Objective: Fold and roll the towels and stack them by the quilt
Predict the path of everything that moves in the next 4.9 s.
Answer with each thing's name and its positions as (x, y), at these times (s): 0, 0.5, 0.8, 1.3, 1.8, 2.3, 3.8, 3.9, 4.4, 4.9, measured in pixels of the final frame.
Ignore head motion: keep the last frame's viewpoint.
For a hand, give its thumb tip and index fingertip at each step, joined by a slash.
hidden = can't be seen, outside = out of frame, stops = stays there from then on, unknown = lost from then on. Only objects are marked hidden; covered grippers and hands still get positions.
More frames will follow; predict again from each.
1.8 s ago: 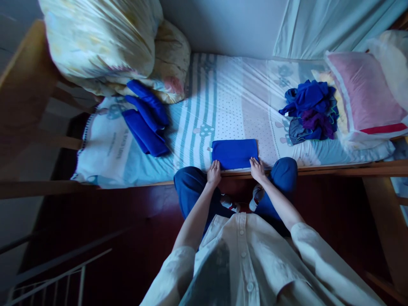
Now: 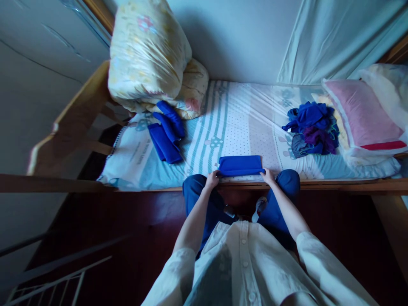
left hand: (219, 176)/(221, 171) (218, 172)/(219, 172) (218, 173)/(219, 171) (218, 172)/(217, 168) (225, 177)/(228, 167) (225, 175)/(229, 167) (220, 170)/(219, 168) (220, 169)/(219, 168) (221, 170)/(218, 167) (238, 176)/(237, 179)
right hand: (261, 172)/(261, 170) (260, 170)/(262, 171) (259, 169)/(260, 171) (261, 169)/(263, 166) (256, 173)/(252, 167) (255, 171)/(251, 166) (260, 170)/(261, 171) stops

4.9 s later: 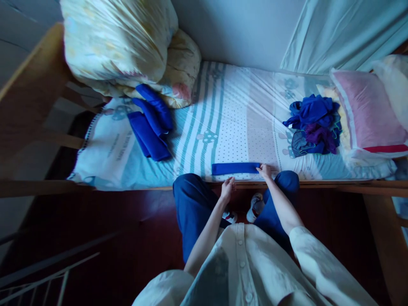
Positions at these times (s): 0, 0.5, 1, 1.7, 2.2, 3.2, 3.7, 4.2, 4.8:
blue towel: (237, 168) (238, 164) (235, 151) (186, 125) (170, 123) stops
left hand: (234, 176)/(234, 179) (217, 162)/(215, 165) (225, 154)/(222, 146) (186, 140)/(177, 133) (172, 136)/(165, 131) (200, 161)/(197, 149) (222, 181)/(222, 171) (220, 182)/(223, 173) (217, 182)/(221, 174)
right hand: (257, 168)/(258, 169) (258, 168)/(259, 163) (222, 160)/(225, 145) (143, 125)/(158, 119) (131, 122)/(143, 113) (190, 163)/(198, 153) (284, 170)/(284, 166) (302, 154)/(305, 150) (310, 139)/(311, 138)

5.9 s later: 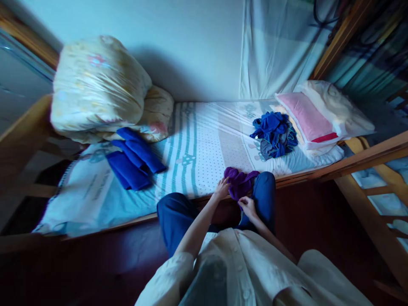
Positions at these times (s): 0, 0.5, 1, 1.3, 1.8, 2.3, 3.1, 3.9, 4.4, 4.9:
purple towel: (240, 183) (239, 183) (238, 181) (233, 173) (221, 161) (198, 178) (195, 172) (213, 182) (204, 135) (209, 152)
left hand: (227, 188)/(231, 185) (228, 190)/(232, 185) (228, 166)/(230, 162) (226, 148)/(227, 147) (203, 135)/(197, 131) unknown
right hand: (238, 201)/(239, 202) (237, 201)/(237, 201) (237, 201)/(237, 201) (240, 195)/(240, 196) (231, 177)/(236, 172) (279, 167)/(279, 166) (290, 140)/(290, 144) (278, 139)/(282, 139) (276, 117)/(273, 115) (258, 154)/(256, 154)

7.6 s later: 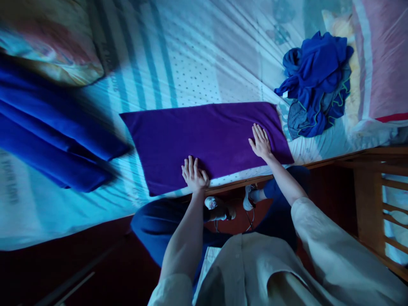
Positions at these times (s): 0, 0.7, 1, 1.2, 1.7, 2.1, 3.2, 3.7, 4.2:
right hand: (249, 139)/(251, 125) (275, 116)/(274, 112) (275, 104)/(275, 103) (279, 100)/(279, 101) (260, 116)/(263, 105) (265, 128)/(268, 116) (272, 110)/(278, 103) (218, 157)/(221, 143) (217, 158)/(219, 144)

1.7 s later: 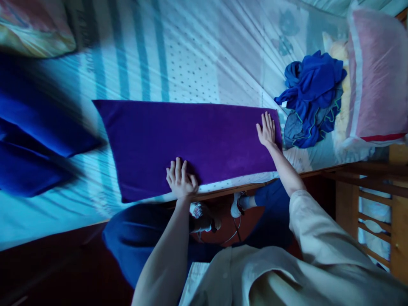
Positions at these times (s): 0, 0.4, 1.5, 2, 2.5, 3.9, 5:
left hand: (193, 174)/(186, 159) (194, 174)/(186, 159) (191, 173)/(186, 158) (191, 173)/(186, 158) (190, 172)/(185, 156) (210, 157)/(212, 143) (135, 110)/(120, 95)
right hand: (258, 122)/(262, 112) (262, 135)/(266, 123) (271, 118)/(276, 111) (211, 161)/(215, 147) stops

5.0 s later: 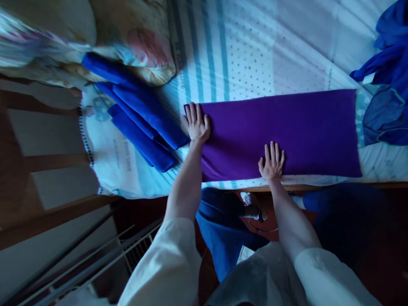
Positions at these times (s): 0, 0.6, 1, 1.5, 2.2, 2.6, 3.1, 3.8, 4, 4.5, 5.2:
purple towel: (274, 136) (274, 136) (274, 136) (274, 136) (274, 136) (274, 136) (274, 136) (276, 142) (277, 139) (275, 140) (280, 171)
left hand: (208, 113)/(200, 102) (219, 155)/(208, 143) (218, 156)/(207, 143) (218, 155)/(208, 142) (216, 155)/(206, 144) (213, 156)/(217, 149) (216, 157)/(208, 145) (271, 119)/(273, 111) (271, 108)/(272, 106) (261, 108)/(267, 107) (258, 124)/(266, 128)
right hand: (263, 159)/(265, 144) (262, 159)/(265, 144) (262, 158)/(266, 144) (262, 157)/(265, 143) (272, 173)/(270, 182) (268, 164)/(272, 177) (267, 164)/(270, 175) (266, 164)/(269, 175) (266, 165)/(270, 176) (266, 163)/(268, 173) (272, 178)/(280, 191)

